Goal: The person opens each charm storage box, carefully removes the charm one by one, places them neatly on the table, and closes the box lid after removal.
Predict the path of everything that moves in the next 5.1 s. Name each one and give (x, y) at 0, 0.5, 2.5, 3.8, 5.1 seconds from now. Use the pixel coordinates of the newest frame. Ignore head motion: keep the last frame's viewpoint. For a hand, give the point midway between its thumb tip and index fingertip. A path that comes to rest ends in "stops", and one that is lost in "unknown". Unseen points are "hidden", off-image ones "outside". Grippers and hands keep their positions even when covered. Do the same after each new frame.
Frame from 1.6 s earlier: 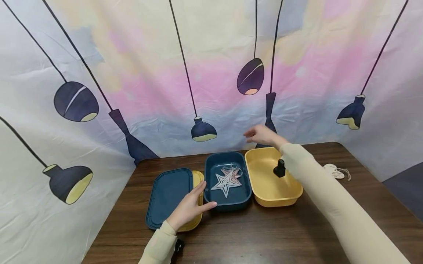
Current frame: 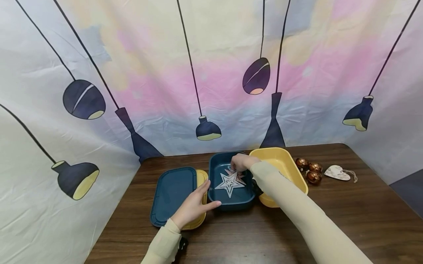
white five-pointed star ornament: (229, 183) (229, 183) (230, 187) (232, 181) (272, 151)
right hand: (231, 172) (232, 173) (233, 175) (233, 166) (278, 141)

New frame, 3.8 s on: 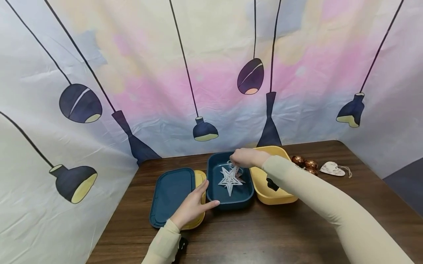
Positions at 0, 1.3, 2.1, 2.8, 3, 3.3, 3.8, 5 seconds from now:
white five-pointed star ornament: (229, 180) (268, 149) (312, 146) (336, 161) (339, 164) (339, 171) (337, 175) (333, 179)
right hand: (231, 166) (273, 140) (325, 140) (352, 157) (356, 162) (354, 169) (351, 174) (349, 180)

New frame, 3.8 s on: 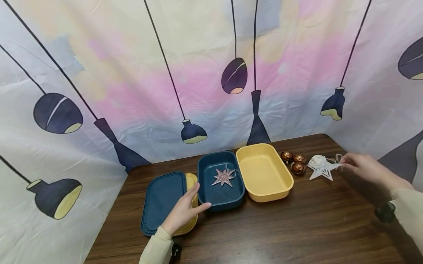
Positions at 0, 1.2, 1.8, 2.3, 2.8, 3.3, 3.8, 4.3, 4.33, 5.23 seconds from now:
right hand: (337, 166) (336, 173) (335, 171) (319, 151) (281, 141) (249, 139) (227, 149) (217, 158) (217, 159) (225, 174)

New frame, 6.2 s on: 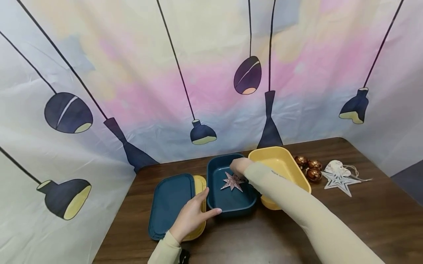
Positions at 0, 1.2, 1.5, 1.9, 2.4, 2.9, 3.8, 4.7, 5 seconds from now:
pink glitter star ornament: (233, 182) (229, 186) (229, 185) (232, 184) (232, 181) (237, 172) (255, 159) (301, 151) (322, 161)
right hand: (236, 175) (233, 178) (230, 177) (232, 175) (232, 170) (232, 162) (249, 140) (299, 130) (315, 139)

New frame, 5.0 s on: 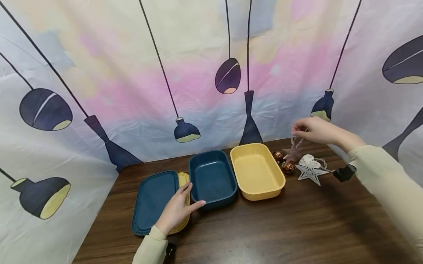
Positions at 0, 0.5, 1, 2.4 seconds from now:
pink glitter star ornament: (292, 153) (301, 166) (306, 177) (310, 178)
right hand: (287, 134) (297, 149) (301, 159) (318, 166)

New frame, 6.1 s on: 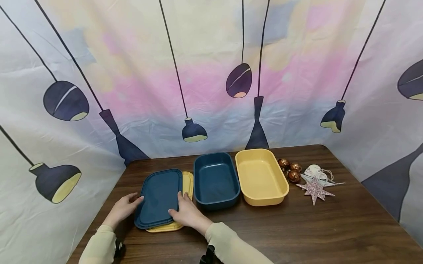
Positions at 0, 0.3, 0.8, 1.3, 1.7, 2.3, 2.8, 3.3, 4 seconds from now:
dark teal box lid: (159, 198) (158, 198) (153, 197) (148, 190) (149, 181) (168, 169) (185, 166) (207, 169) (213, 177)
left hand: (134, 196) (135, 196) (126, 199) (124, 194) (121, 183) (133, 173) (152, 166) (176, 166) (186, 172)
right hand: (168, 201) (166, 204) (168, 203) (162, 191) (167, 178) (190, 158) (209, 151) (220, 147) (220, 157)

